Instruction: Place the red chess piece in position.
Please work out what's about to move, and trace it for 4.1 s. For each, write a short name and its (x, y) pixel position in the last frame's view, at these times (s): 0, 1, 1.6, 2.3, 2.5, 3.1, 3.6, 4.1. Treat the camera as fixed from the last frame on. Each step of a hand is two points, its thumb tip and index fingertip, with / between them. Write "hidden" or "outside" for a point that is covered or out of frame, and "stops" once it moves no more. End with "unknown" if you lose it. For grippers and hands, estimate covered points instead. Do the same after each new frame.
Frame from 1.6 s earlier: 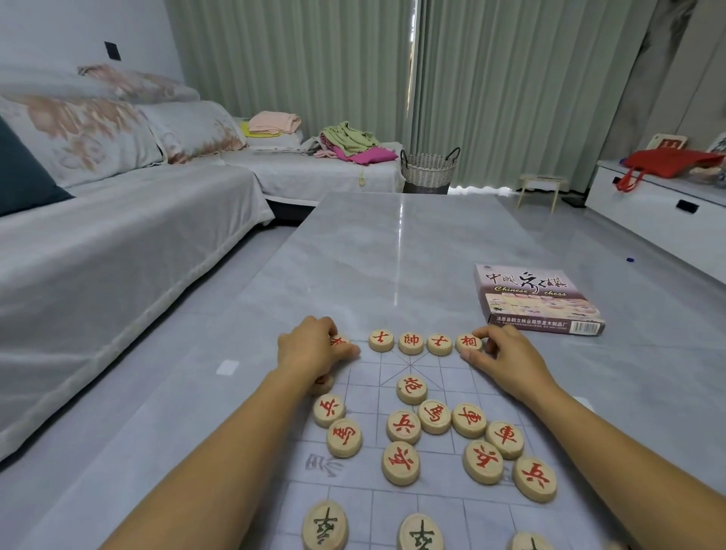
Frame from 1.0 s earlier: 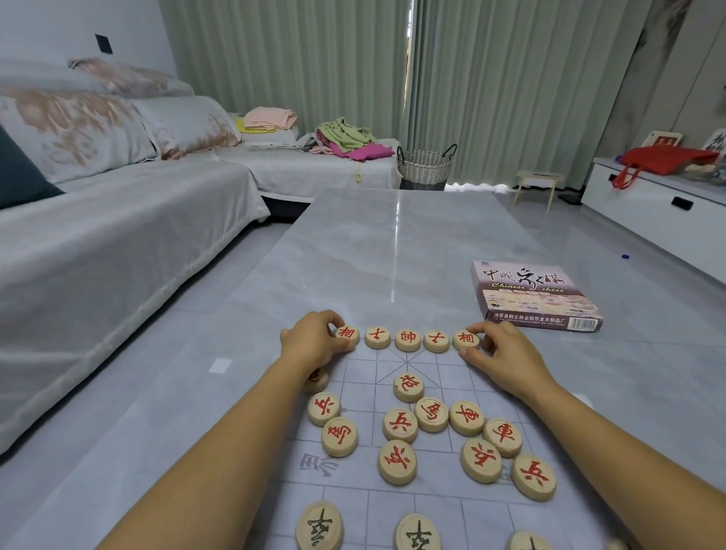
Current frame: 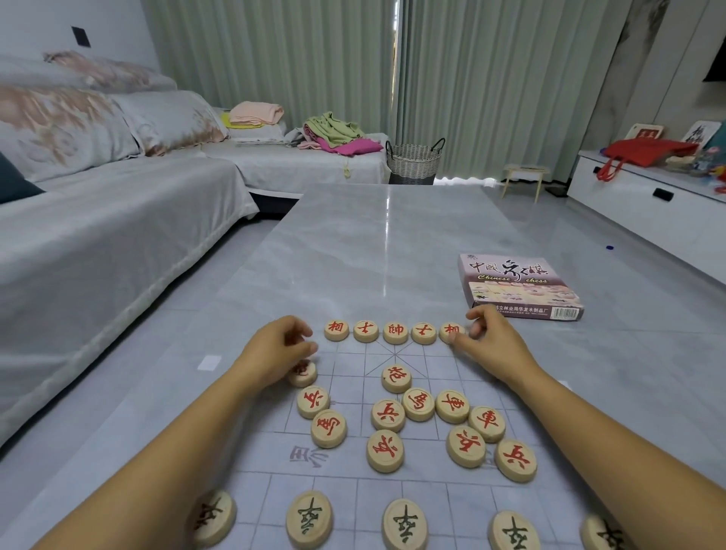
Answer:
red horse chess piece: (417, 404) (494, 332) (481, 333) stops
red horse chess piece: (329, 428) (329, 428) (329, 428) (328, 431) (315, 364) (299, 334) (308, 329) (308, 329)
left hand: (318, 342)/(313, 334) (319, 415)/(327, 378) (317, 399)/(324, 376) (342, 470)/(346, 419) (321, 379)/(329, 352) (305, 341)/(294, 326) (313, 331)/(302, 317) (313, 330)/(300, 317)
right hand: (447, 330)/(463, 316) (484, 340)/(483, 317) (479, 344)/(473, 313) (471, 339)/(476, 318) stops

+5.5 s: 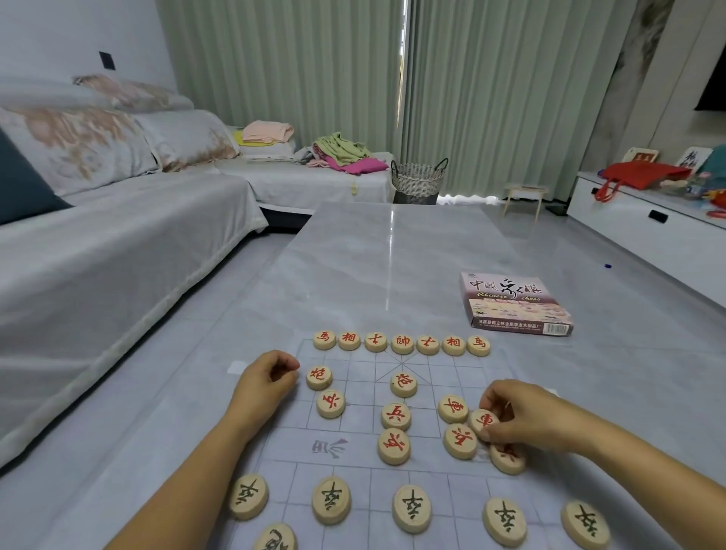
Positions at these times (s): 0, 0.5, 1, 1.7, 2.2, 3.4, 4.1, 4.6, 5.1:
red chariot chess piece: (484, 423) (513, 366) (506, 348) stops
red chariot chess piece: (453, 408) (453, 408) (453, 408) (453, 408) (453, 408) (300, 337) stops
red cannon chess piece: (403, 383) (403, 383) (403, 383) (403, 383) hidden hidden hidden (394, 380) (491, 387)
left hand: (295, 371)/(298, 365) (297, 372)/(301, 368) (299, 371)/(303, 368) (298, 370)/(302, 367) (442, 393)/(482, 376) (307, 336)/(296, 324) (291, 343)/(271, 317) (301, 386)/(302, 361) (304, 387)/(304, 366)
right hand: (474, 429)/(477, 410) (508, 372)/(506, 354) (505, 359)/(506, 332) (497, 353)/(507, 335) (501, 350)/(508, 335) (500, 350)/(505, 338) (510, 343)/(519, 327) (377, 386)/(399, 358) (487, 397)/(481, 372)

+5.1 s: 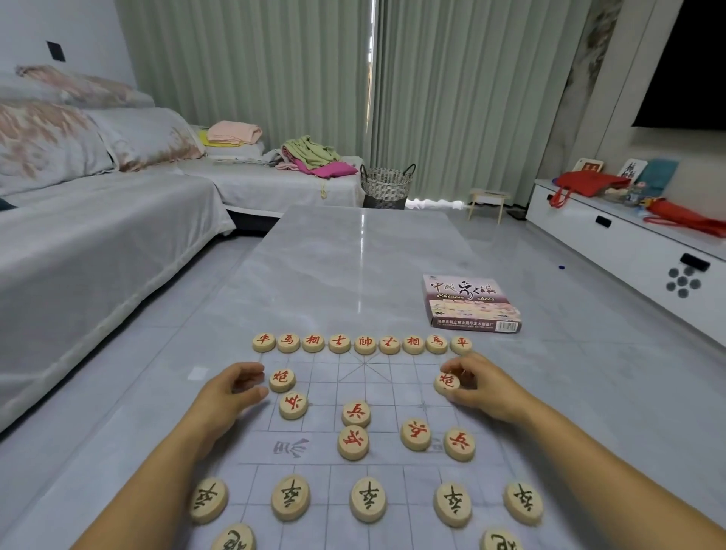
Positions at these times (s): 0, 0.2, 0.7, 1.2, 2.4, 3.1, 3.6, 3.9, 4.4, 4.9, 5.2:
red soldier chess piece: (293, 405) (293, 405) (293, 405) (293, 405) (237, 403) stops
red soldier chess piece: (356, 414) (356, 414) (356, 414) (356, 414) (348, 407) (309, 402) stops
red soldier chess piece: (353, 441) (353, 441) (353, 441) (353, 441) (353, 441) (353, 441) (353, 441) (354, 442) (371, 405) (363, 402) (363, 400)
left hand: (267, 390)/(268, 369) (265, 390)/(268, 370) (269, 392)/(270, 368) (275, 389)/(265, 377) (244, 409)/(241, 385) stops
right hand: (443, 392)/(438, 368) (442, 393)/(443, 362) (439, 387)/(440, 361) (443, 389)/(442, 360) (335, 408)/(346, 388) (291, 412)/(313, 389) (303, 393)/(326, 374) (357, 436)/(347, 404) (353, 421)/(365, 382) (353, 408)/(361, 382) (354, 411)/(360, 382)

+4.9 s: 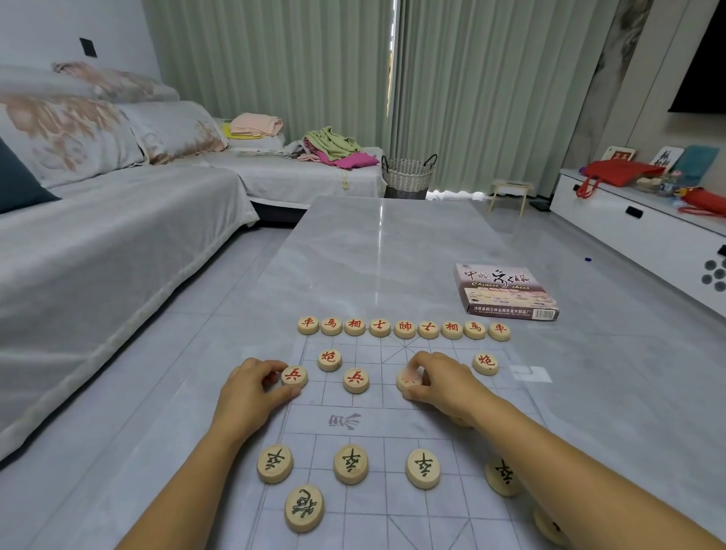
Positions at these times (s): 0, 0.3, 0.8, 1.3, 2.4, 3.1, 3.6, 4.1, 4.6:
red soldier chess piece: (461, 421) (461, 421) (461, 410) (469, 390) (468, 384) stops
red soldier chess piece: (505, 425) (505, 425) (505, 425) (505, 425) (505, 425) (534, 387) (529, 386) stops
right hand: (401, 386)/(405, 364) (401, 389)/(403, 363) (455, 418)/(446, 384) (462, 398)/(457, 368) (510, 403)/(513, 390) (529, 396)/(520, 372) (526, 395)/(519, 366) (525, 396)/(519, 369) (530, 386)/(526, 359)

